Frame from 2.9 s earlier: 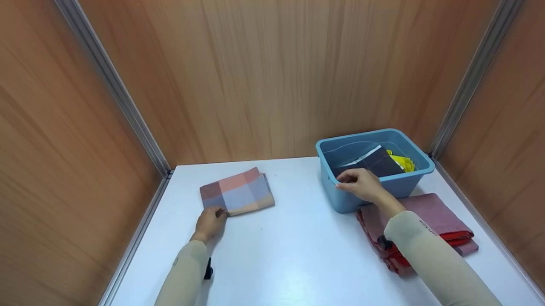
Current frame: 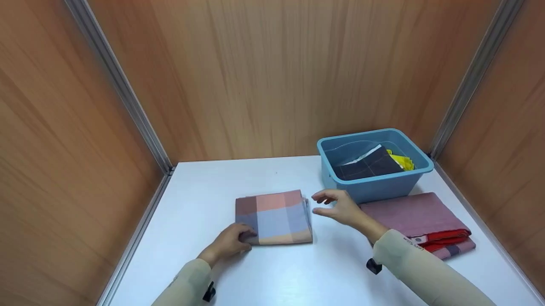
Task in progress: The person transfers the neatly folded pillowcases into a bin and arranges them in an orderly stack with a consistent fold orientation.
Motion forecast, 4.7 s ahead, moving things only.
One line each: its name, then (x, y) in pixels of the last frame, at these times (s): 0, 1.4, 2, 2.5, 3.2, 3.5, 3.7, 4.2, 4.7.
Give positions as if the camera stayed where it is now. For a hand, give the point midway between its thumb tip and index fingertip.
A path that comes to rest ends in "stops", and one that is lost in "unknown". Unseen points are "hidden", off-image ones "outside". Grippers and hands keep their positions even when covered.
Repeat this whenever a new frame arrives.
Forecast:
folded checkered pillowcase: (273, 218) (271, 219) (271, 218) (274, 218) (284, 214) (288, 211) (291, 213) (297, 216) (297, 215)
left hand: (251, 242) (243, 238) (242, 237) (245, 236) (248, 219) (251, 207) (252, 199) (258, 194) (267, 202)
right hand: (308, 205) (296, 237) (297, 231) (297, 223) (309, 209) (314, 203) (317, 202) stops

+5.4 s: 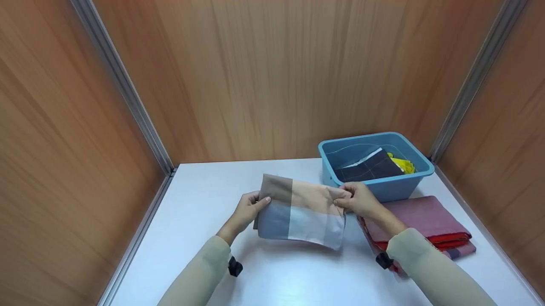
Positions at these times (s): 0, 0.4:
left hand: (268, 198) (274, 186)

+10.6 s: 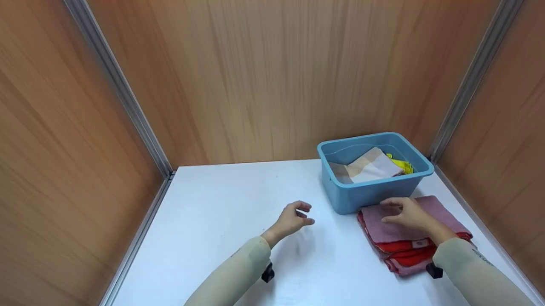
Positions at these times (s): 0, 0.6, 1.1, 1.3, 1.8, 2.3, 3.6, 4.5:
folded pink and red pillowcase: (415, 232) (415, 232) (414, 232) (414, 232) (408, 237) (408, 237) (406, 238) (384, 249)
left hand: (310, 215) (308, 220) (310, 224) (311, 225) (320, 228) (338, 228) (355, 228) (333, 233)
right hand: (377, 212) (373, 216) (370, 219) (370, 220) (365, 224) (383, 212) (421, 215) (402, 224)

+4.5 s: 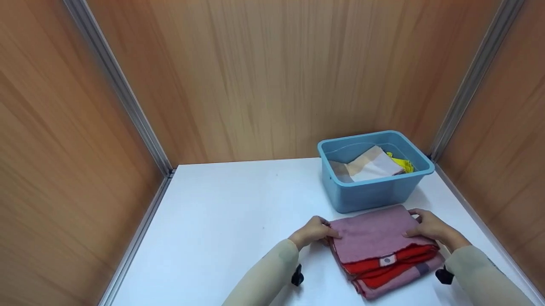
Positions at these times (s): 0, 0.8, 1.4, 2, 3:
folded pink and red pillowcase: (384, 247) (363, 250) (338, 242) stops
left hand: (333, 231) (320, 227) (299, 214) (292, 223) (290, 241)
right hand: (402, 223) (384, 227) (368, 232) (366, 235) (366, 229)

